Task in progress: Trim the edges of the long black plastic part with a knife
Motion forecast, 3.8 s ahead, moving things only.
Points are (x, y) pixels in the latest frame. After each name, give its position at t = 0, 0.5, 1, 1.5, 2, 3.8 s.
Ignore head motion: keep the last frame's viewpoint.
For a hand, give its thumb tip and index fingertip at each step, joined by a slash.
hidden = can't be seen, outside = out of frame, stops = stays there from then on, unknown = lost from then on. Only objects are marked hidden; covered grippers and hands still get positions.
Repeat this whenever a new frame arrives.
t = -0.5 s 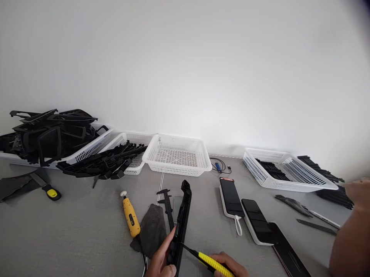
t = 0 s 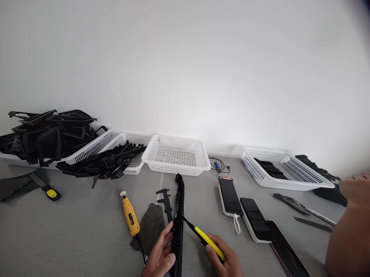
long black plastic part: (178, 233) (176, 235) (176, 238) (176, 245) hidden hidden
yellow and black utility knife: (206, 239) (207, 250) (207, 253) (204, 253) hidden hidden
right hand: (207, 243)/(203, 238) (208, 254)/(202, 248) (212, 259)/(205, 249) (210, 259)/(205, 248) unknown

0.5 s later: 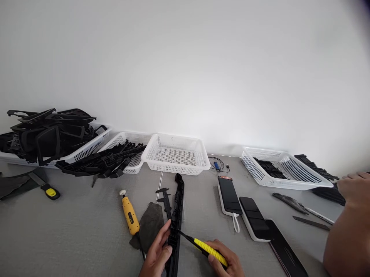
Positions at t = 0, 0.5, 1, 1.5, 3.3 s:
long black plastic part: (175, 233) (175, 236) (176, 244) hidden hidden
left hand: (165, 239)/(168, 221) (168, 240)/(170, 221) (170, 244)/(173, 225) unknown

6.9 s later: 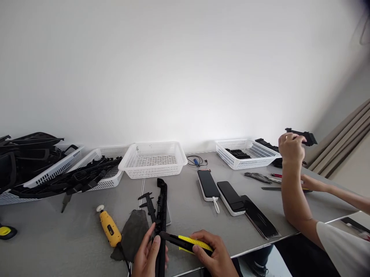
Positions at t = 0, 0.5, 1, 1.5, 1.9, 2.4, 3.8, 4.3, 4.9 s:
long black plastic part: (161, 235) (162, 230) (160, 235) (165, 235) (166, 236) (162, 239) (162, 259) (161, 264) (160, 268)
yellow and black utility knife: (190, 244) (196, 239) (197, 243) (195, 242) (194, 243) (194, 244) (194, 242) (197, 240) (198, 243)
left hand: (158, 232)/(154, 224) (154, 246)/(152, 226) (160, 252)/(160, 234) (163, 254)/(161, 230) (161, 260)/(162, 231) (161, 266)/(160, 232) (165, 256)/(162, 231) (162, 247)/(161, 232) (161, 244)/(160, 228)

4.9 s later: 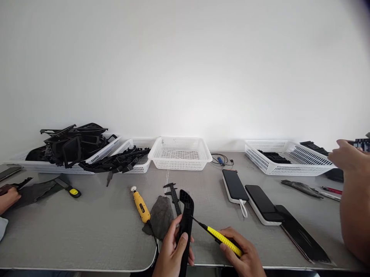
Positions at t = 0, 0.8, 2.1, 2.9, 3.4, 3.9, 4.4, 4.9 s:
long black plastic part: (184, 249) (184, 249) (186, 250) (185, 248) (189, 251) stops
yellow and black utility knife: (221, 238) (223, 233) (221, 233) (232, 215) (223, 227) stops
left hand: (186, 229)/(183, 215) (185, 231)/(184, 215) (187, 234)/(186, 218) (186, 236)/(185, 219) (192, 237)/(188, 216) (190, 238)/(187, 217) (194, 241)/(190, 218) (196, 243)/(193, 219)
right hand: (220, 241)/(217, 239) (222, 238)/(218, 234) (221, 235)/(216, 227) (235, 219)/(234, 210) (225, 233)/(219, 222) stops

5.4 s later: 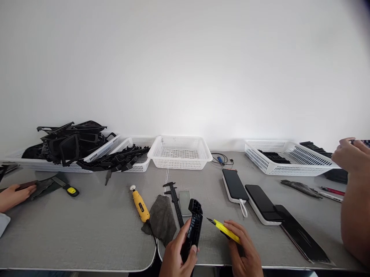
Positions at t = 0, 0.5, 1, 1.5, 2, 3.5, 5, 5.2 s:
long black plastic part: (190, 253) (190, 254) (188, 253) (188, 253) (188, 253) (184, 253) (190, 237) (189, 236)
yellow and black utility knife: (225, 230) (223, 231) (223, 232) (226, 231) (225, 230) (217, 236) stops
left hand: (194, 241)/(191, 218) (195, 242)/(191, 219) (192, 238)/(190, 219) (190, 238)/(188, 219) (190, 238)/(188, 219) (185, 233)/(183, 216) (182, 233)/(182, 219) (181, 233)/(180, 218)
right hand: (230, 237)/(222, 226) (229, 237)/(221, 227) (229, 238)/(221, 227) (229, 236)/(222, 226) (228, 235)/(221, 225) (227, 244)/(215, 233) stops

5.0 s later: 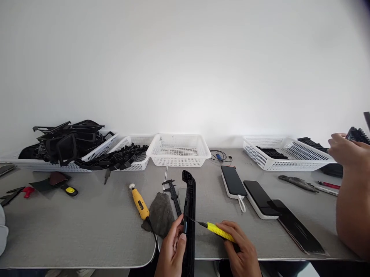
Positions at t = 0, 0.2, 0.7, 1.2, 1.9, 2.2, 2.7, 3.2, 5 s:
yellow and black utility knife: (217, 230) (217, 230) (215, 236) (218, 233) (221, 227) (223, 222) (217, 235) stops
left hand: (181, 229)/(181, 216) (180, 229)/(180, 215) (175, 226)/(174, 213) (177, 227)/(176, 213) (186, 232)/(186, 217) (186, 232)/(186, 217) (184, 230)/(184, 215) (176, 224)/(173, 211) (177, 226)/(176, 211)
right hand: (225, 237)/(215, 225) (225, 237)/(215, 226) (224, 240)/(213, 230) (225, 238)/(216, 230) (228, 235)/(218, 223) (229, 233)/(220, 220) (227, 240)/(216, 230) (219, 241)/(212, 229) (219, 241)/(212, 233)

